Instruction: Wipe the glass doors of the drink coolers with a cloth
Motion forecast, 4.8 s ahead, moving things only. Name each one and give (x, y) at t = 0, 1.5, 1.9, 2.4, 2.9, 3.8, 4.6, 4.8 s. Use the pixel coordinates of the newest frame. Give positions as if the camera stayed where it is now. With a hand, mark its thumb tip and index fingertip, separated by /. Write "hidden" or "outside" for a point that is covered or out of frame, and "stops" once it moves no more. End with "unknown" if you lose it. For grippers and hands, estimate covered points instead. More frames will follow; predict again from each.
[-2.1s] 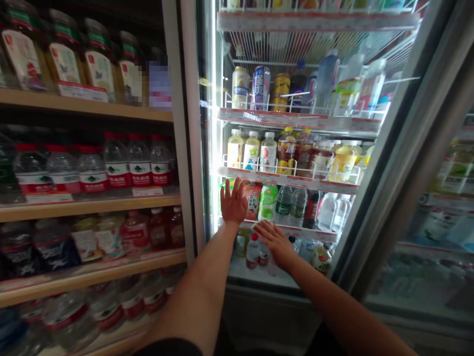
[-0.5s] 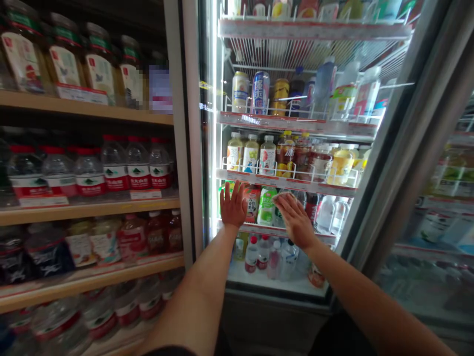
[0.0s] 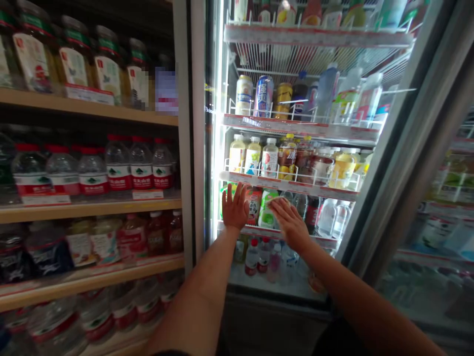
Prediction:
pinkish-beige cleaning cloth: (279, 211) (268, 180) (280, 172) (283, 193) (291, 184) (303, 178) (286, 201) (281, 181)
left hand: (246, 201)/(245, 186) (246, 202)/(245, 186) (283, 187)/(286, 166) (287, 196)/(292, 179) (291, 187)/(304, 174) (301, 187)/(317, 179) (284, 203)/(299, 199) (282, 193)/(295, 183)
right hand: (283, 217)/(271, 202) (273, 189)/(260, 172) (277, 184)/(271, 163) (316, 189)/(324, 170) (320, 196)/(328, 179) (321, 198)/(324, 181) stops

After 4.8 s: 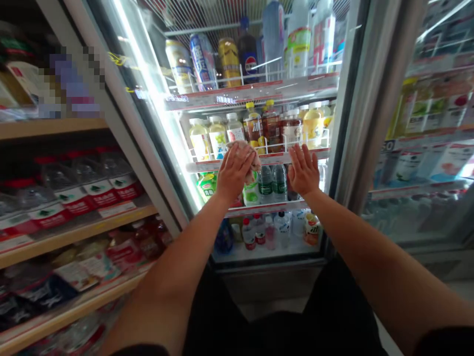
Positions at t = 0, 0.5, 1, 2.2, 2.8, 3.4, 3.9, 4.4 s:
pinkish-beige cleaning cloth: (244, 160) (253, 174) (262, 185) (249, 170) (239, 168) (235, 170) (239, 164) (254, 163)
left hand: (248, 172)/(258, 159) (255, 183)/(266, 171) (261, 190)/(273, 183) (250, 177)/(261, 165) (239, 176)/(248, 160) (240, 177)/(248, 163) (245, 172)/(249, 156) (254, 170)/(263, 154)

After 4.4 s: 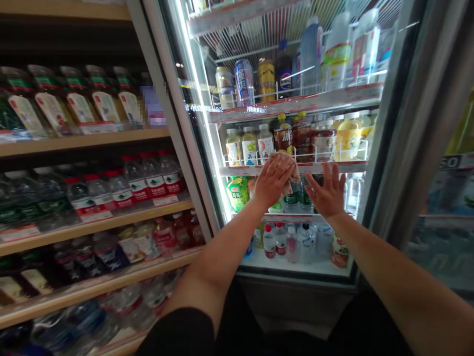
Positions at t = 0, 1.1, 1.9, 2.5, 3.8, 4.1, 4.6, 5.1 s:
pinkish-beige cleaning cloth: (283, 170) (272, 178) (279, 192) (266, 197) (288, 171) (287, 180) (280, 216) (280, 202)
left hand: (283, 177)/(293, 162) (273, 184)/(281, 170) (279, 202)/(290, 193) (269, 206)/(280, 198) (280, 180)/(285, 161) (266, 188)/(264, 171) (261, 189)/(261, 175) (260, 190)/(260, 175)
right hand: (306, 187)/(305, 174) (307, 188)/(307, 174) (308, 188)/(306, 174) (308, 189)/(306, 175) (288, 190)/(282, 171) (283, 192)/(276, 179) (281, 218)/(272, 214) (282, 212)/(270, 209)

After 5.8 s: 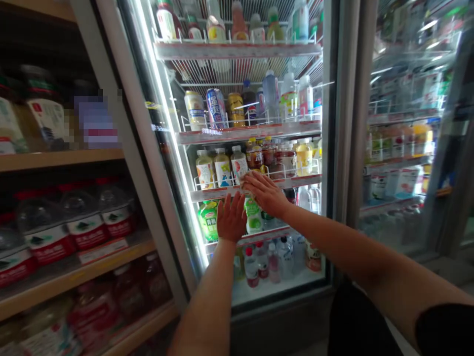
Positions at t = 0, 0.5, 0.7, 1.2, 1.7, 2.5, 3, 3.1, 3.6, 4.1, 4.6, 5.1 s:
pinkish-beige cleaning cloth: (253, 185) (246, 181) (251, 186) (246, 176) (256, 187) (261, 184) (270, 186) (263, 195) (265, 195) (264, 190) (266, 181) (234, 184)
right hand: (255, 194)/(243, 185) (251, 192)/(238, 181) (252, 195)/(240, 181) (246, 189)/(236, 174) (260, 194)/(246, 190) (262, 198)/(254, 183) (268, 197)/(260, 182) (265, 202)/(255, 189) (265, 203)/(254, 192) (265, 202)/(254, 189) (266, 193)/(255, 178) (239, 195)/(223, 188)

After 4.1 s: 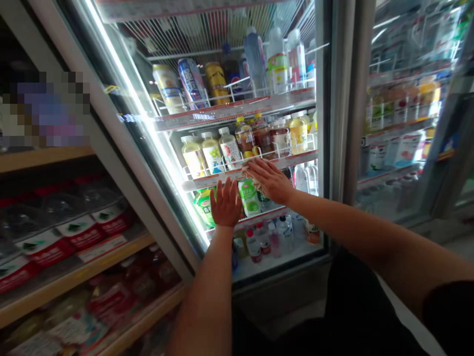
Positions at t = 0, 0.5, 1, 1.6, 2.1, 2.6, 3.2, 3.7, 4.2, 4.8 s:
pinkish-beige cleaning cloth: (256, 173) (256, 164) (222, 170) (220, 161) (213, 164) (247, 160) (258, 186) (259, 194) (265, 218) (263, 191)
right hand: (257, 186)/(244, 174) (257, 176)/(244, 162) (229, 182)/(211, 176) (227, 175)/(209, 168) (221, 174)/(203, 169) (250, 173)/(235, 159) (262, 196)/(247, 184) (265, 204)/(250, 195) (270, 226)/(255, 223) (269, 201)/(252, 193)

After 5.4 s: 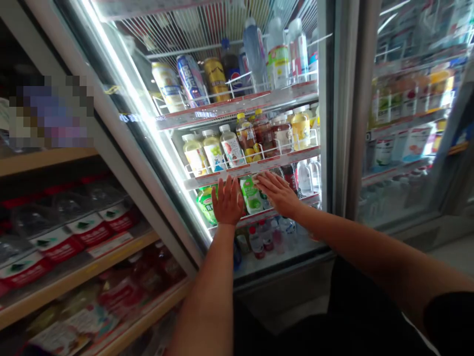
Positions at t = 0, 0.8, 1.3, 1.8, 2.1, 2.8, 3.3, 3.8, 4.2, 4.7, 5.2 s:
pinkish-beige cleaning cloth: (266, 185) (267, 179) (271, 182) (276, 183) (277, 179) (282, 171) (286, 168) (301, 164) (304, 157) (296, 141) (274, 145)
right hand: (270, 193)/(255, 182) (271, 188)/(256, 177) (274, 189)/(261, 177) (279, 190)/(266, 178) (280, 188)/(268, 174) (282, 181)/(273, 165) (287, 174)/(281, 157) (299, 168)/(297, 149) (302, 161)/(302, 141) (293, 148)/(292, 125) (273, 156)/(265, 135)

